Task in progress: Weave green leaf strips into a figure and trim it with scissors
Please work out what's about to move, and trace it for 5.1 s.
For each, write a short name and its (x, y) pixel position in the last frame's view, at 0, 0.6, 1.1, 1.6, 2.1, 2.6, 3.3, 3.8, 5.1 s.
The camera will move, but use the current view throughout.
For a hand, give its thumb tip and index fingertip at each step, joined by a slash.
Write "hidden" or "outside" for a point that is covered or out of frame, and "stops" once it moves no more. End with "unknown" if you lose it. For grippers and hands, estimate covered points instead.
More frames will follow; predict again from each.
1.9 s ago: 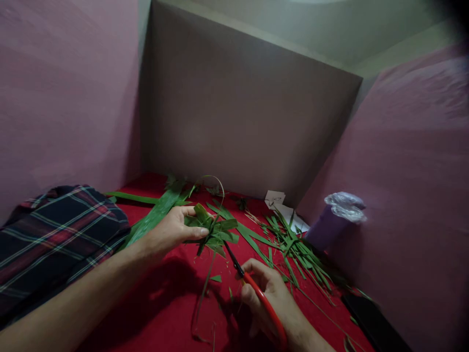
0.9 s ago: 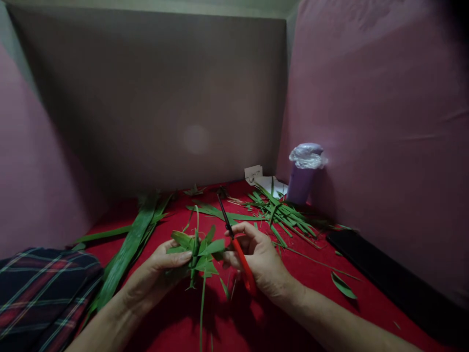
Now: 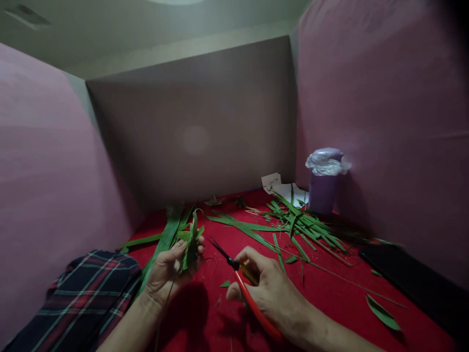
woven green leaf figure: (192, 244) (201, 250) (202, 251) (204, 251) (204, 252) (203, 252) (203, 248) (202, 247) (207, 250)
red and yellow handled scissors: (240, 274) (239, 276) (239, 275) (240, 275) (239, 277) (239, 281) (239, 281) (239, 280) (248, 262)
left hand: (189, 249)/(190, 239) (201, 257)/(205, 233) (202, 257)/(206, 233) (204, 259)/(208, 237) (202, 256)/(207, 236) (200, 256)/(203, 243) (201, 253)/(201, 236) (200, 253)/(196, 239) (203, 253)/(199, 242)
right hand: (228, 291)/(237, 276) (225, 292)/(235, 285) (228, 291)/(233, 284) (234, 290)/(231, 280) (234, 292)/(232, 284) (221, 305)/(233, 286) (221, 303)/(236, 292) (220, 303)/(236, 292) (234, 271)/(244, 266)

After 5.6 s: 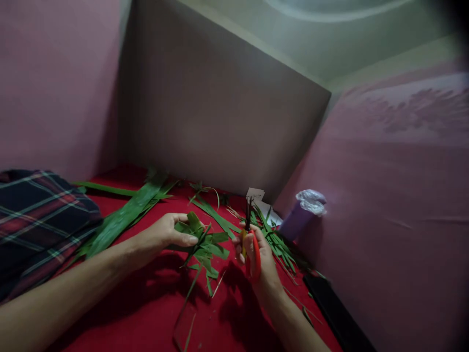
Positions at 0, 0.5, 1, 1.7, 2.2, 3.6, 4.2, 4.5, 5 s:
woven green leaf figure: (202, 242) (202, 247) (206, 248) (206, 245) (206, 250) (207, 251) (207, 263) (209, 266) (193, 216)
red and yellow handled scissors: (249, 238) (244, 243) (243, 248) (242, 245) (241, 246) (239, 247) (240, 246) (239, 246) (234, 249)
left hand: (199, 239)/(204, 224) (202, 245)/(207, 235) unknown
right hand: (247, 232)/(245, 229) (234, 239)/(236, 234) (229, 245)/(237, 235) (228, 244)/(236, 235) (229, 244)/(235, 236) (227, 252)/(233, 238) (227, 252)/(233, 237) (226, 255)/(232, 238) (229, 247)/(228, 241)

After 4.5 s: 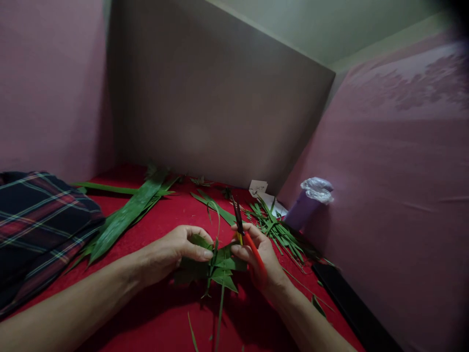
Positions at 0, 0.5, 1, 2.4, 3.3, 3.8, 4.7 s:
woven green leaf figure: (214, 260) (193, 210) (199, 214) (205, 222) (209, 226) stops
red and yellow handled scissors: (243, 238) (238, 241) (231, 253) (232, 256) stops
left hand: (212, 255)/(210, 247) (192, 207)/(185, 199) (198, 208)/(190, 202) (204, 216)/(195, 211) (209, 221)/(198, 217) stops
right hand: (231, 247)/(236, 230) (233, 240)/(232, 234) (231, 259)/(223, 249) (236, 258)/(222, 253) (242, 255)/(221, 256) (242, 252)/(224, 257) (240, 258)/(220, 258)

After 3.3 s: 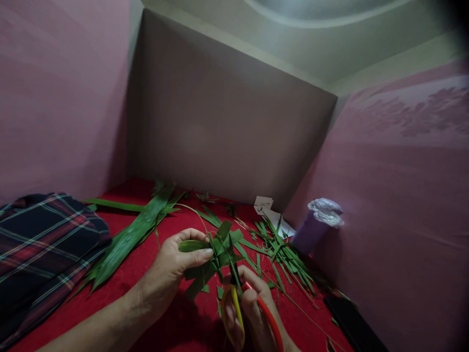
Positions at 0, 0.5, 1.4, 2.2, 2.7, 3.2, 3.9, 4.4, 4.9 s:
woven green leaf figure: (215, 255) (217, 256) (215, 254) (219, 260) (219, 261) (218, 259) (221, 264) (223, 266) (224, 268)
left hand: (216, 250)/(205, 243) (217, 253)/(203, 246) (214, 250)/(203, 242) (218, 254)/(207, 249) (219, 255)/(209, 252) (219, 254)/(206, 250) (220, 259)/(209, 257) (223, 263)/(209, 261) (224, 265)/(211, 264)
right hand: (249, 291)/(227, 287) (250, 289)/(231, 289) (248, 295)/(226, 290) (246, 290)/(229, 296) (248, 290)/(229, 287) (240, 301)/(226, 287) (242, 296)/(230, 287) (246, 295)/(233, 285) (246, 296)/(234, 283)

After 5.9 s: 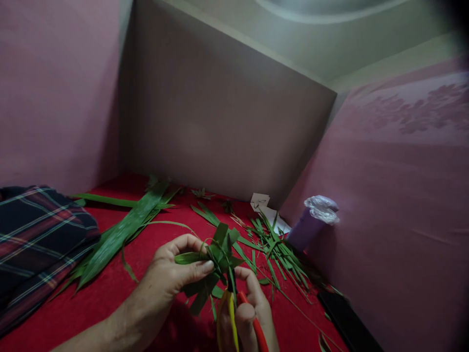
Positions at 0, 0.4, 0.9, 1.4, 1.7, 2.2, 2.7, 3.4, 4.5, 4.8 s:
woven green leaf figure: (216, 264) (217, 264) (216, 265) (209, 254) (206, 249) (200, 242) (200, 243) (198, 243) (202, 247) (197, 249)
red and yellow handled scissors: (235, 298) (235, 298) (235, 297) (240, 289) (245, 279) (239, 277) (236, 276) stops
left hand: (216, 260)/(203, 257) (217, 260)/(203, 257) (215, 261)/(201, 257) (209, 248)/(197, 245) (206, 244)/(194, 239) (199, 236)/(192, 227) (200, 237)/(193, 227) (200, 238)/(192, 231) (202, 242)/(196, 234) (201, 243)/(195, 235)
right hand: (248, 307)/(226, 276) (244, 299)/(228, 275) (234, 292)/(231, 276) (253, 295)/(231, 275) (260, 280)/(235, 272) (247, 289)/(229, 270) (240, 292)/(226, 271) (236, 293)/(224, 271) stops

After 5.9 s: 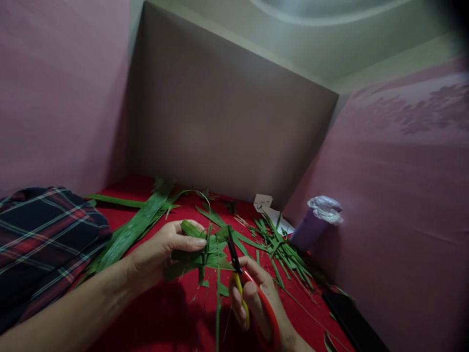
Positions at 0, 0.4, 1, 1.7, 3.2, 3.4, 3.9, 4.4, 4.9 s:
woven green leaf figure: (207, 247) (209, 246) (210, 247) (211, 248) (213, 253) stops
left hand: (208, 243)/(204, 234) (208, 242)/(205, 236) (209, 241)/(202, 233) (211, 244)/(204, 236) (212, 248)/(205, 239) (212, 248)/(205, 239) (217, 252)/(207, 245) (215, 251)/(206, 243) (215, 249)/(206, 241)
right hand: (249, 285)/(231, 271) (253, 283)/(231, 269) (258, 285)/(231, 268) (251, 282)/(234, 265) (251, 282)/(225, 274) (251, 281)/(226, 276) (251, 280)/(226, 279) (250, 278)/(224, 273) (255, 278)/(229, 274)

